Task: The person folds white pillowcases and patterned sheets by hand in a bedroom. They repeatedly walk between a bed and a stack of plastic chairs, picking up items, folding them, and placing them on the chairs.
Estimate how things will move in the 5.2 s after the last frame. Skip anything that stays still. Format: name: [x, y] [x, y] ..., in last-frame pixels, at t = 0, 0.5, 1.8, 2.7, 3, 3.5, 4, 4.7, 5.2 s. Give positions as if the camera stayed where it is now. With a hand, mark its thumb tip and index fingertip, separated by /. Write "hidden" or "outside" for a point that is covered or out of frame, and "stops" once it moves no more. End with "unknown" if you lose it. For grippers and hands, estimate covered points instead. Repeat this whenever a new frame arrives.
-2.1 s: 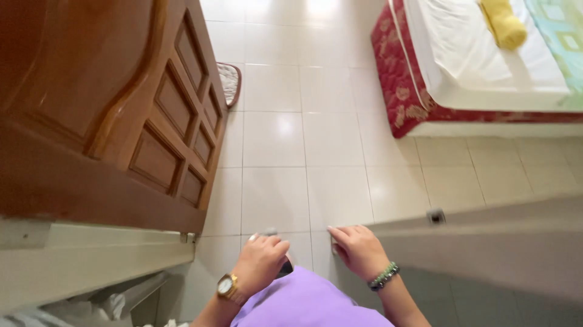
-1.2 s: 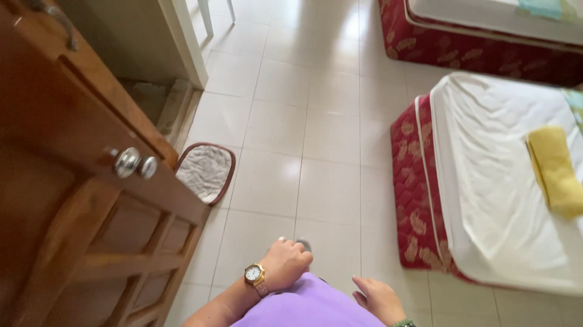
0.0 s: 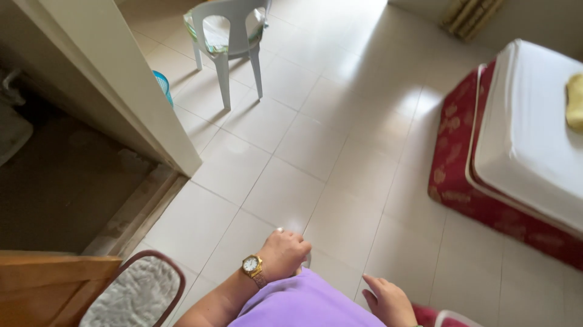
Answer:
white pillowcase: [221, 29] [221, 29] [221, 29] outside outside outside outside outside outside
green and blue patterned sheet: [228, 33] [228, 33] [228, 33] [228, 33] [228, 33] [140, 319] outside outside outside
left hand: [303, 257]/[302, 254] [269, 235]/[266, 235] outside outside outside outside outside outside outside
right hand: [367, 293]/[366, 277] [326, 233]/[318, 216] outside [175, 317]/[187, 310] outside [191, 310]/[208, 288] outside outside outside

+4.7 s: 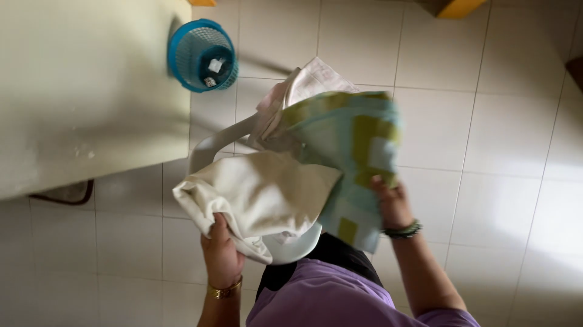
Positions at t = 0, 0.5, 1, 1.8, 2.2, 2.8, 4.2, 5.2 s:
white pillowcase: [255, 200] outside outside outside outside outside outside outside
green and blue patterned sheet: [351, 154] [496, 159] [405, 314] outside outside outside outside outside
left hand: [217, 218]/[224, 206] outside outside outside outside outside outside outside
right hand: [377, 181]/[372, 176] [523, 208]/[539, 185] unknown

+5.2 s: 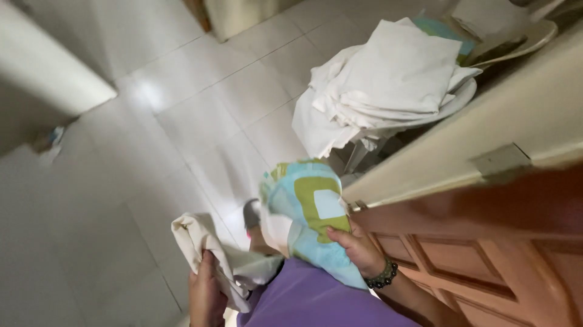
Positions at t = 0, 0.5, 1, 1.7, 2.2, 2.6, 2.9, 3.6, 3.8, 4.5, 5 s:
white pillowcase: [217, 259] [210, 108] [264, 37] outside outside outside outside outside outside outside outside
green and blue patterned sheet: [308, 218] [311, 136] [336, 91] [367, 49] [398, 34] [468, 28] [468, 47] stops
left hand: [205, 255]/[216, 251] [200, 117]/[209, 123] [252, 45]/[256, 56] outside outside outside outside [427, 8]/[430, 5] outside outside outside
right hand: [330, 234]/[322, 220] [317, 136]/[318, 131] [343, 68]/[341, 68] [380, 34]/[377, 35] [414, 21]/[414, 20] [465, 30]/[472, 34] [414, 96]/[427, 100] [432, 14]/[441, 9] [435, 5]/outside outside [490, 12]/[500, 7]

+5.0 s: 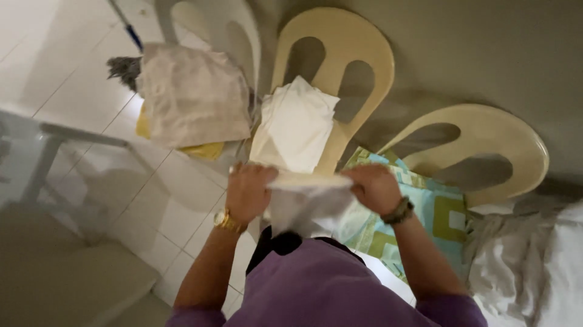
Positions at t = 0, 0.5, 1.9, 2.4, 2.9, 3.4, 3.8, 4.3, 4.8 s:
white pillowcase: [308, 200] [315, 143] [313, 127] stops
large folded white sheet: [560, 268] [560, 268] [560, 268] [560, 268] [560, 268] [560, 268] [560, 268] [575, 179] [565, 192]
left hand: [268, 190]/[274, 173] [288, 185]/[282, 188] [285, 266]/[276, 257] [277, 302]/[279, 263] outside/[324, 291] outside outside/[511, 305] [512, 220]/[523, 218] [529, 223]/[546, 215]
right hand: [354, 189]/[344, 175] [346, 201]/[345, 206] [333, 270]/[321, 254] [306, 300]/[299, 265] outside/[353, 321] outside outside outside outside

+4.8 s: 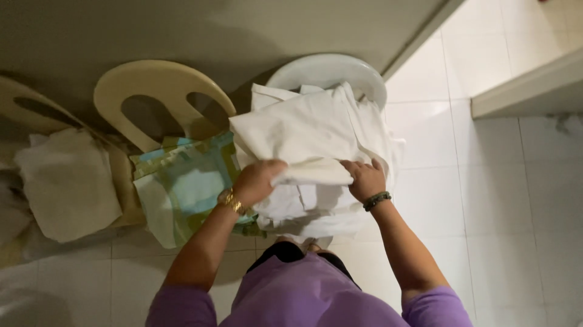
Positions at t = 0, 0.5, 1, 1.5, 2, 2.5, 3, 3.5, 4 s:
large folded white sheet: [301, 136] [311, 126] [303, 153] [298, 162] [340, 190] stops
left hand: [272, 179]/[284, 165] [265, 189]/[270, 173] [295, 190]/[294, 155] [298, 201]/[288, 157] [263, 247]/[257, 232] [308, 307]/[294, 299] outside/[302, 324] outside outside
right hand: [354, 175]/[344, 159] [359, 201]/[347, 176] [316, 199]/[323, 154] [313, 193]/[326, 154] [326, 233]/[330, 200] [350, 242]/[337, 226] [354, 299]/[329, 270] [363, 321]/[333, 298] [374, 326]/[344, 303]

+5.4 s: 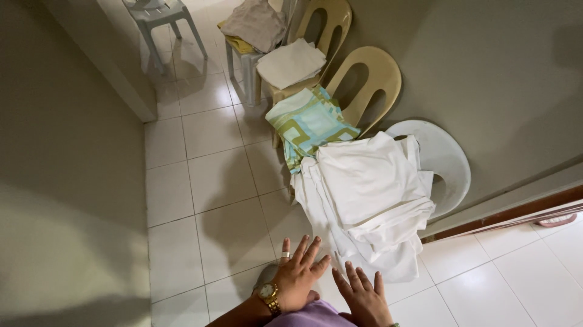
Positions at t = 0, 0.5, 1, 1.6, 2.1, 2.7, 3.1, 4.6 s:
left hand: [319, 298]/[329, 256] [319, 310]/[327, 265] [321, 318]/[330, 275] [328, 321]/[341, 279] [329, 320]/[350, 275] [332, 322]/[356, 279] outside/[392, 319] [432, 313]/[438, 270]
right hand: [335, 318]/[337, 270] [336, 325]/[334, 278] outside/[337, 284] outside/[349, 284] outside/[359, 283] outside/[360, 288] outside outside/[459, 301]

